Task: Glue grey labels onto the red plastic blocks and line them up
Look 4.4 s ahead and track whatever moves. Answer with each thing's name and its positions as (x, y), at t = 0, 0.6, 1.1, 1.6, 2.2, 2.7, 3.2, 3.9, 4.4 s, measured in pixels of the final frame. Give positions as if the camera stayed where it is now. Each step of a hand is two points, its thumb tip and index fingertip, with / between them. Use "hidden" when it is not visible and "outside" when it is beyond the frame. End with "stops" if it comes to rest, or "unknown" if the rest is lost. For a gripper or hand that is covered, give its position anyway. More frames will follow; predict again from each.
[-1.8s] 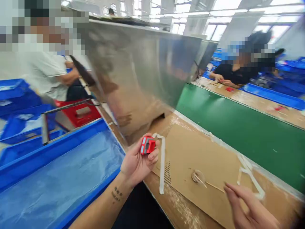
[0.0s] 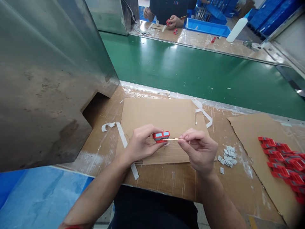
red plastic block: (162, 136) (161, 136) (158, 134) (148, 120) (153, 121) (168, 122) (171, 122) (173, 130) (171, 131)
small grey label: hidden hidden hidden hidden hidden (229, 154) (177, 130) (174, 135) (171, 136)
left hand: (168, 142)/(165, 135) (167, 142)/(166, 136) (163, 138)/(163, 132) (153, 125)/(147, 113) (157, 126)/(152, 114) (170, 128)/(168, 115) (170, 136)/(171, 120) (172, 142)/(174, 125) (172, 140)/(171, 126)
right hand: (179, 140)/(185, 142) (177, 141)/(181, 143) (184, 141)/(189, 144) (215, 131)/(214, 126) (228, 150)/(222, 151) (228, 145)/(225, 147) (177, 130)/(180, 131) (174, 136)/(180, 121) (172, 141)/(178, 125)

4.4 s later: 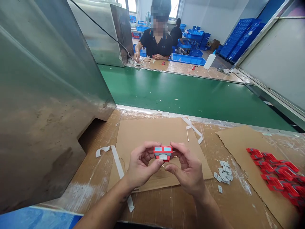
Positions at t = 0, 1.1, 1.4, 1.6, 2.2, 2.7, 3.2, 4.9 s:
red plastic block: (163, 153) (169, 161) (169, 162) (169, 163) (167, 165) (165, 163) (169, 160) (160, 164)
small grey label: (163, 157) (163, 160) (164, 160) (164, 161) (163, 164) (162, 166) (165, 163) hidden
left hand: (165, 161)/(162, 148) (163, 164)/(166, 161) (164, 164)/(166, 161) (164, 165)/(166, 164) (163, 166)/(164, 165) (159, 168)/(165, 165) (160, 163)/(169, 161) (164, 173)/(161, 162)
right hand: (165, 162)/(168, 146) (164, 168)/(169, 151) (164, 167)/(170, 155) (164, 168)/(170, 157) (166, 168)/(169, 160) (169, 167)/(167, 165) (171, 166)/(167, 166) outside

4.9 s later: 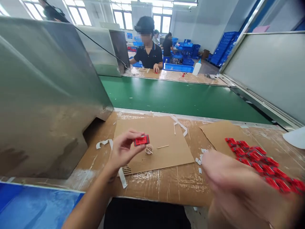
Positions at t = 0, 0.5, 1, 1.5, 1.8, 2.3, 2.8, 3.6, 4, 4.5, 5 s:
red plastic block: (142, 141) (136, 177) (122, 171) (143, 158) (146, 159) (158, 157) (159, 158) (161, 157) (161, 156) (167, 163) (165, 161)
small grey label: hidden (138, 169) (124, 164) (145, 153) (148, 155) (160, 154) (160, 155) (159, 156) (159, 156) (162, 163) (161, 162)
left hand: (145, 147)/(142, 139) (148, 188)/(140, 172) (135, 185)/(128, 166) (144, 166)/(145, 154) (149, 164)/(150, 155) (161, 163)/(161, 155) (163, 163)/(161, 155) (157, 159)/(161, 156) (157, 158)/(161, 157) (162, 165)/(164, 164) (161, 161)/(163, 162)
right hand: (187, 167)/(183, 156) (146, 178)/(140, 170) (135, 173)/(127, 169) (151, 164)/(146, 155) (149, 164)/(149, 157) (160, 162)/(159, 154) (162, 164)/(159, 157) (162, 163)/(163, 153) (164, 163)/(165, 154) (165, 172)/(167, 155) (163, 169)/(167, 155)

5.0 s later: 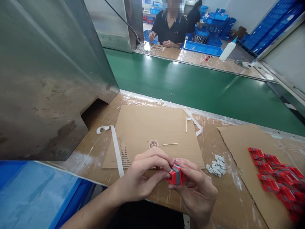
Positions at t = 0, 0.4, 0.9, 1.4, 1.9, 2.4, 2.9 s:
red plastic block: (176, 175) (173, 177) (172, 177) (170, 175) (169, 175) (171, 181) (174, 178)
left hand: (170, 173)/(173, 177) (168, 177)/(170, 177) (165, 177)/(167, 175) (161, 173)/(169, 173) (160, 172)/(169, 173) (154, 173)/(175, 181) (161, 171)/(173, 176)
right hand: (171, 183)/(180, 169) (171, 185)/(180, 177) (170, 181)/(178, 176) (166, 181)/(175, 172) (165, 182)/(173, 170) (166, 187)/(171, 175) (168, 183)/(173, 171)

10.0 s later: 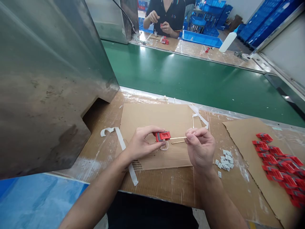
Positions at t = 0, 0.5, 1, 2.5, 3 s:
red plastic block: (163, 135) (163, 134) (164, 135) (155, 127) (151, 124)
cotton swab: (178, 138) (179, 138) (175, 138) (165, 147) (165, 147)
left hand: (165, 142)/(165, 132) (163, 139)/(166, 134) (165, 142)/(162, 128) (158, 134)/(154, 121) (154, 129)/(148, 118)
right hand: (188, 134)/(193, 138) (189, 134)/(193, 138) (184, 136)/(189, 139) (186, 146)/(185, 142) (227, 151)/(221, 150)

